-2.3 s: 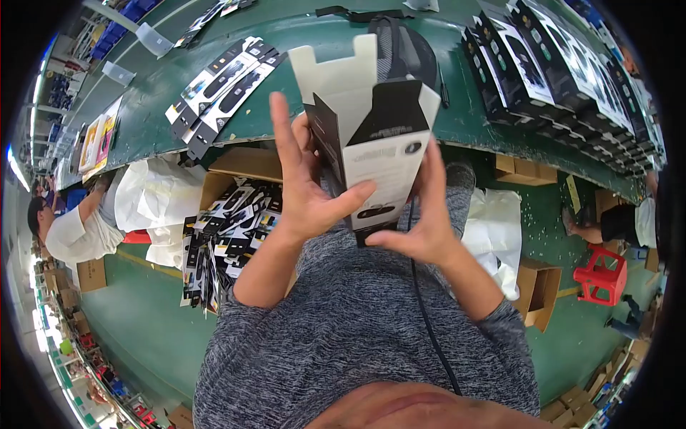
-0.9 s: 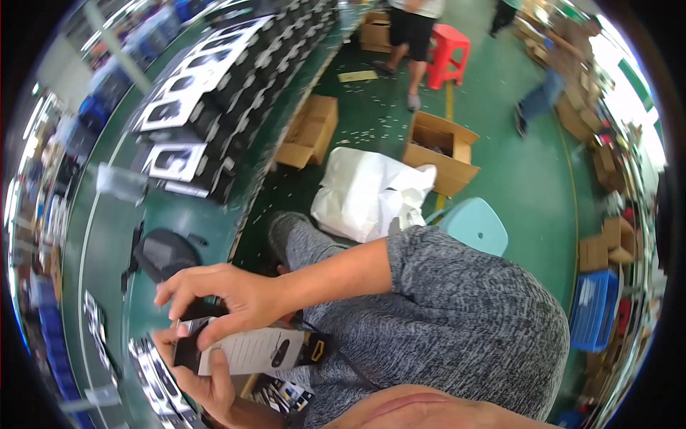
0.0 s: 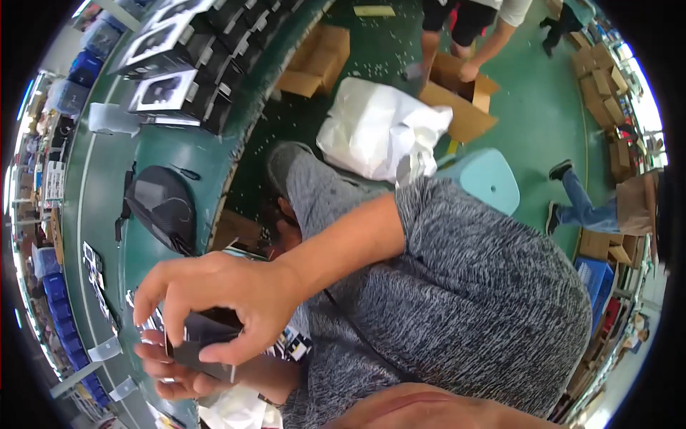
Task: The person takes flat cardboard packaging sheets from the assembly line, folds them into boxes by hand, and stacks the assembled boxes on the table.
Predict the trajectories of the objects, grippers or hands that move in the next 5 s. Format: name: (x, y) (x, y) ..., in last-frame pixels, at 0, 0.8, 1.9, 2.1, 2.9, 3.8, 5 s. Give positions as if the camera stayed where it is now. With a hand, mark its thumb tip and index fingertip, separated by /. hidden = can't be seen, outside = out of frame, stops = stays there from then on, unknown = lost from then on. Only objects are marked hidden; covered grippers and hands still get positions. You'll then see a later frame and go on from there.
black and white packaging box: (204, 341) (238, 302) (173, 58) (165, 69) (161, 73) stops
black and white packaging box: (102, 295) (102, 295) (102, 295) (102, 295) (94, 283) (91, 244) (146, 309)
black and white packaging box: (92, 261) (92, 261) (92, 261) (92, 261) (92, 261) (89, 230) (165, 322)
left hand: (207, 393)/(151, 351) (275, 310)/(184, 287) (231, 311)/(188, 317) (223, 305)/(192, 302) (118, 297)/(102, 298) (101, 240)/(94, 227) (166, 309)/(146, 304)
right hand: (211, 349)/(181, 331) (225, 310)/(199, 286) (175, 84)/(165, 58) (171, 87)/(160, 67) (242, 172)/(245, 165) (247, 176)/(247, 169) (219, 168)/(226, 161)

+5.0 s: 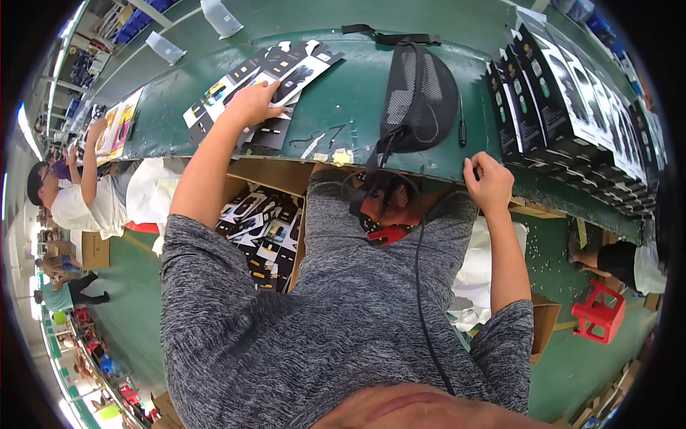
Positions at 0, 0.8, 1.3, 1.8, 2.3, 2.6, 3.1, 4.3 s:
black and white packaging box: (281, 88) (301, 235) (317, 289) (389, 204) (403, 277) (413, 272) (452, 291) (400, 260)
black and white packaging box: (273, 116) (275, 92) stops
left hand: (280, 107)/(276, 80) (330, 290)/(319, 161) (346, 308)/(369, 154) (375, 221)/(351, 168) (400, 257)/(388, 187) (403, 274)/(436, 228) (383, 303)/(368, 280) (373, 289)/(387, 185)
right hand: (469, 162)/(478, 169) (372, 255)/(340, 222) (347, 276)/(330, 212) (370, 238)/(458, 162) (404, 259)/(439, 185) (423, 285)/(422, 222) (377, 321)/(399, 273) (401, 242)/(393, 196)

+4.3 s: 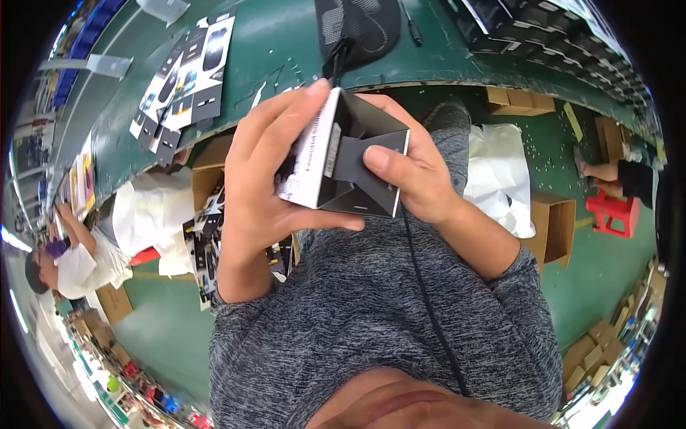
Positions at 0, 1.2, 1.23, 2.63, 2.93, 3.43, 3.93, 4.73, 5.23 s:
black and white packaging box: (343, 156) (373, 182) (377, 181) (404, 20) (432, 15) (471, 12) (481, 6) stops
black and white packaging box: (204, 73) (204, 73) (204, 73) (204, 73) (204, 73) (204, 73) (204, 73) (148, 59) (247, 148)
left hand: (358, 223)/(321, 90) (362, 191)/(349, 79) (366, 178)/(370, 76) outside outside (468, 2)/outside (414, 36)/(418, 5) (140, 85)/(140, 81) (324, 249)/(240, 93)
right hand: (366, 152)/(341, 105) (480, 199)/(408, 78) (481, 185)/(429, 81) (419, 129)/(420, 125) (417, 127)/(417, 123) (423, 131)/(423, 128) (450, 136)/(449, 132) (458, 127)/(457, 123) (347, 202)/(312, 150)

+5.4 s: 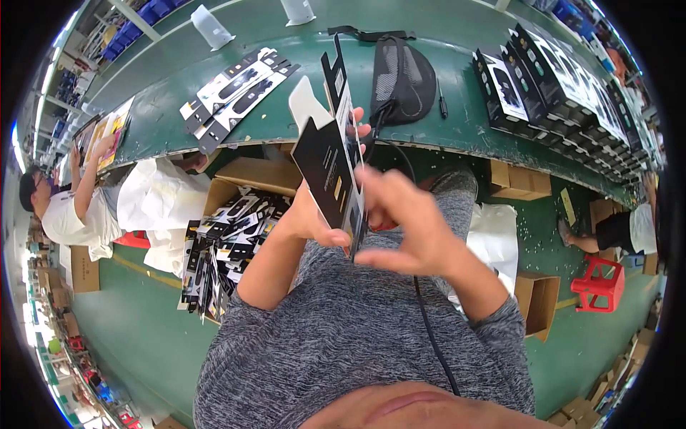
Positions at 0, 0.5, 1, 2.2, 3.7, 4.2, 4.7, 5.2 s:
black and white packaging box: (334, 156) (353, 127) (347, 155) (386, 157) (362, 180) (357, 177) (361, 174) (522, 70)
left hand: (349, 245)/(350, 115) (356, 190)/(328, 137) (346, 184)/(299, 100) (369, 205)/(381, 159) (374, 228)/(371, 129) (371, 229)/(362, 125) (368, 221)/(363, 114) (366, 210)/(359, 148)
right hand: (356, 253)/(353, 167) (392, 189)/(421, 105) (364, 219)/(370, 124) (389, 204)/(368, 177) (365, 174)/(360, 142) (363, 170)/(360, 142) (371, 220)/(376, 146) (519, 88)/(536, 79)

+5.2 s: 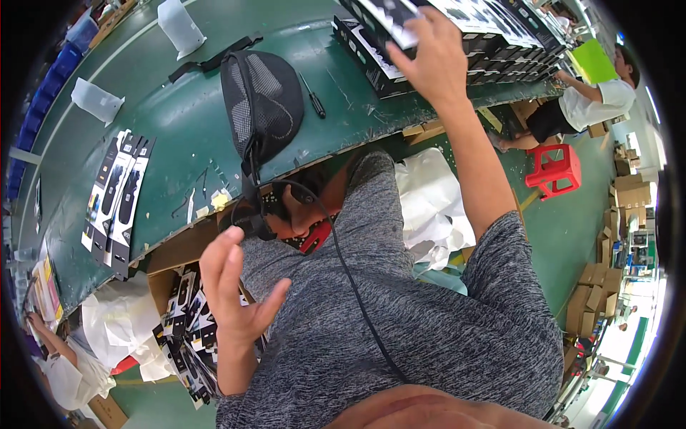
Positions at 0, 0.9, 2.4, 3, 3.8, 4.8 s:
black and white packaging box: (391, 21) (390, 36) stops
black and white packaging box: (107, 193) (109, 199) (45, 189) (232, 230) (224, 224) (168, 294)
left hand: (282, 279)/(234, 245) (121, 204)/(94, 194) (54, 236)/(48, 232) (298, 305)/(229, 179) (270, 267)/(208, 206) (165, 329)/(165, 214)
right hand: (394, 45)/(413, 26) (336, 220)/(327, 209) (333, 245)/(332, 234) (292, 261)/(250, 232) (280, 249)/(284, 150) (282, 273)/(259, 188)

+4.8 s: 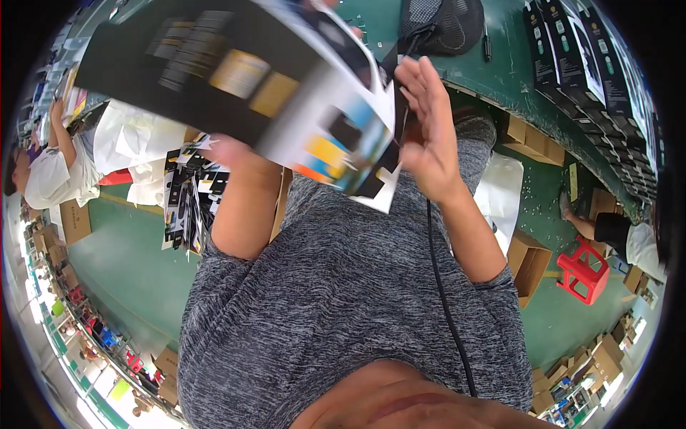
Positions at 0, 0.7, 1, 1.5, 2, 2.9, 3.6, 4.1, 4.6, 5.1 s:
black and white packaging box: (252, 91) (276, 97) (266, 82) (377, 91) (404, 90) (421, 145) (402, 206) (381, 138) (377, 130) (376, 123)
left hand: (207, 137)/(300, 18) (191, 117)/(252, 5) (220, 119)/(245, 10) (369, 161)/(311, 26) (400, 140)/(364, 22) (401, 191)/(391, 159) (363, 176)/(368, 74) (387, 198)/(402, 72) (385, 189)/(402, 70) (380, 161)/(409, 66)
right hand: (386, 158)/(411, 67) (404, 113)/(396, 100) (402, 136)/(386, 105) (373, 155)/(425, 59) (407, 139)/(455, 71) (411, 244)/(437, 162) (399, 264)/(444, 208) (391, 136)/(379, 72) (381, 124)/(380, 71) (388, 178)/(404, 93)

